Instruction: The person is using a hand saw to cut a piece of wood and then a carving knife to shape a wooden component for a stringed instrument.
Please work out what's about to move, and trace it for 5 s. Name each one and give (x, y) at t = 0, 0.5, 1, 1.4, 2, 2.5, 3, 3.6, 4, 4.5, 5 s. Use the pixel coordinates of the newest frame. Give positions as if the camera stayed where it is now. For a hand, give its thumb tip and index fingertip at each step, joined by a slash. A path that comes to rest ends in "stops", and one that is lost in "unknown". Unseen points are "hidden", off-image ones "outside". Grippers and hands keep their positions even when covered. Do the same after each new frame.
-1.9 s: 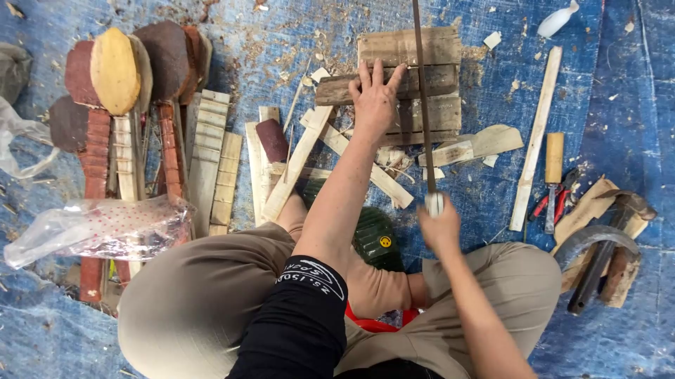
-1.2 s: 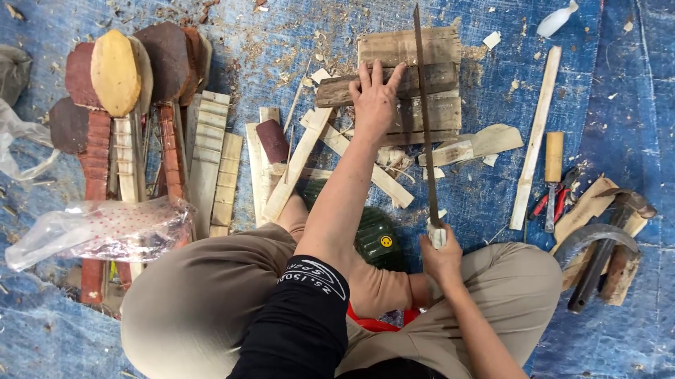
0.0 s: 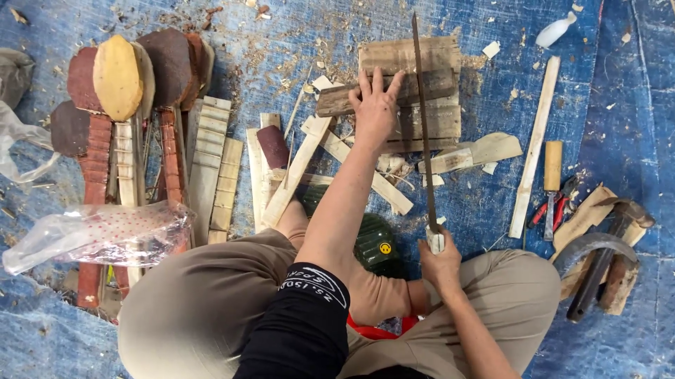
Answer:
hand saw with black handle: (426, 147) (421, 98) (425, 149) (417, 87) (421, 145) (419, 107) (421, 148) (414, 92) (418, 136) (417, 97) (422, 148)
left hand: (387, 99)/(399, 72) (380, 106)/(398, 73) (381, 104)/(399, 73) (382, 97)/(395, 71) (402, 103)/(396, 72) (388, 93)/(396, 73) (385, 97)/(394, 73) stops
right hand: (422, 244)/(436, 227) (419, 188)/(430, 172) (422, 247)/(438, 228) (416, 170)/(424, 159) (416, 244)/(430, 226) (414, 190)/(426, 182) (419, 246)/(433, 233) (411, 172)/(422, 160) (412, 233)/(423, 222) (412, 177)/(423, 165) (418, 247)/(435, 233)

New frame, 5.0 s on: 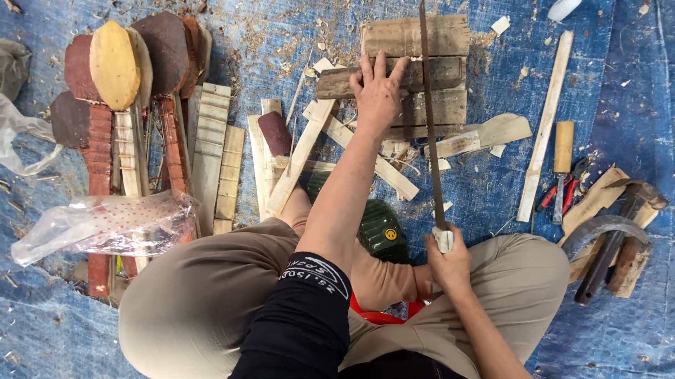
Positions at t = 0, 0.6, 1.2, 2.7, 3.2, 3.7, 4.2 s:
hand saw with black handle: (431, 137) (425, 83) (428, 103) (426, 76) (429, 80) (429, 81) (422, 73)
right hand: (428, 239)/(445, 224) (420, 166)/(435, 149) (425, 191)/(437, 182) (420, 163)/(430, 147) (414, 165)/(420, 160) (420, 172)/(429, 159) (423, 160)/(435, 145)

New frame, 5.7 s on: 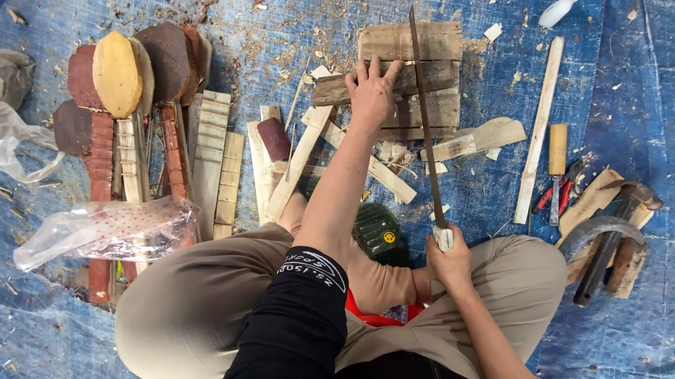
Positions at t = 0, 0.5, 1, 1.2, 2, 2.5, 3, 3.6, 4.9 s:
hand saw with black handle: (428, 142) (417, 81) (424, 92) (425, 129) (426, 136) (420, 83) (421, 126) (417, 79) (424, 84)
right hand: (430, 241)/(443, 224) (419, 168)/(429, 151) (415, 177)/(425, 170) (422, 231)/(435, 215) (426, 238)/(440, 219) (421, 167)/(431, 152) (419, 227)/(432, 212) (420, 159)/(427, 147) (410, 166)/(418, 159)

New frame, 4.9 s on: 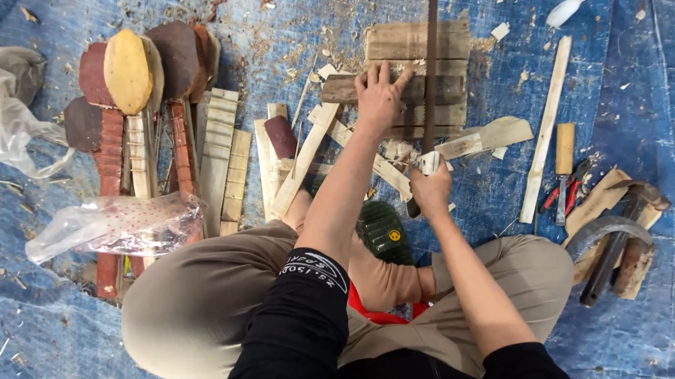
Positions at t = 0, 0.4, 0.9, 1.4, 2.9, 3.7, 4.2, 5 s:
hand saw with black handle: (430, 86) (427, 83) (427, 78) (429, 80) (436, 94) (444, 97) (444, 104) (500, 130)
dark brown piece of wood: (392, 88) (390, 89) (388, 88) (393, 92) (401, 103) (401, 103) (406, 106) (396, 125)
left hand: (394, 95)/(408, 68) (391, 97)/(404, 68) (391, 91)/(405, 67) (389, 96)/(407, 69) (376, 142)/(387, 141) (330, 152)/(339, 149) (351, 108)/(350, 111) (314, 136)/(346, 123)
right hand: (414, 168)/(423, 161) (415, 167)/(422, 159) (419, 161)/(426, 151) (422, 166)/(425, 155) (430, 163)/(437, 159) (443, 174)/(449, 171) (438, 172)/(445, 166) (490, 173)/(503, 167)

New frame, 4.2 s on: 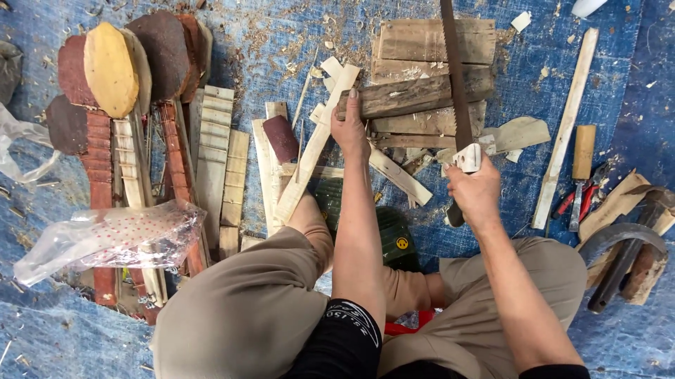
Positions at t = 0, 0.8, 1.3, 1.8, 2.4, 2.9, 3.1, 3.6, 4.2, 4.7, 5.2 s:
hand saw with black handle: (458, 89) (518, 118) (636, 198) stops
dark brown piece of wood: (416, 95) (404, 118) (404, 118) (404, 118) (404, 118) (404, 118) (404, 118) (345, 120) (459, 109) (446, 109) (455, 119)
wooden plank support block: (432, 83) (432, 83) (424, 84) (430, 107) (558, 214) stops
hooked knife with long wooden handle: hidden hidden hidden hidden hidden hidden hidden (561, 278) (496, 266) (472, 262) (472, 250)
pale flat wood strip: (317, 143) (317, 143) (317, 143) (317, 143) (324, 176) (281, 146) (251, 177) hidden hidden hidden hidden
left hand: (353, 93)/(351, 96) (312, 125)/(347, 109) (356, 110)/(360, 116) (347, 128)/(349, 130) (265, 165)/(273, 159) (243, 148)/(240, 139) (224, 150)/(236, 131) (257, 133)/(240, 114) (452, 128)/(437, 59) (416, 110)/(389, 48) (429, 134)/(407, 51)
right hand: (448, 166)/(456, 159) (505, 166)/(520, 159) (492, 103)/(474, 114) (485, 123)/(475, 131) (631, 257)/(637, 249) (545, 248)/(543, 240) (524, 239)/(526, 237) (549, 271)/(556, 268) (478, 288)/(483, 254) (456, 285)/(460, 247) (454, 272)/(458, 245)

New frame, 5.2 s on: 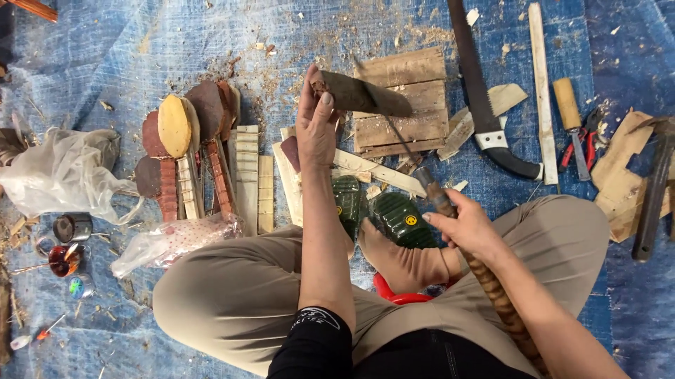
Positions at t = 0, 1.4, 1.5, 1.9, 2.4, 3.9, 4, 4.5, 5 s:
dark brown piece of wood: (363, 96) (362, 99) (361, 98) (357, 97) (357, 100) (358, 107) stops
hooked knife with long wooden handle: (441, 200) (436, 200) (431, 204) (444, 201) (465, 221) (424, 208) (422, 209) (432, 207) (427, 205)
left hand: (330, 98)/(313, 67) (332, 106)/(319, 78) (331, 106)/(318, 76) (330, 104)/(314, 76) (325, 89)/(307, 72) (312, 98)/(316, 91) (311, 97)/(315, 89) (322, 97)/(325, 89) (320, 91)/(318, 88)
right hand: (428, 220)/(431, 201) (423, 220)/(425, 198) (423, 231)/(424, 203) (428, 218)/(429, 195) (455, 247)/(435, 218) (405, 221)/(410, 215) (403, 225)/(408, 221) (415, 214)/(420, 212) (408, 216)/(414, 214)

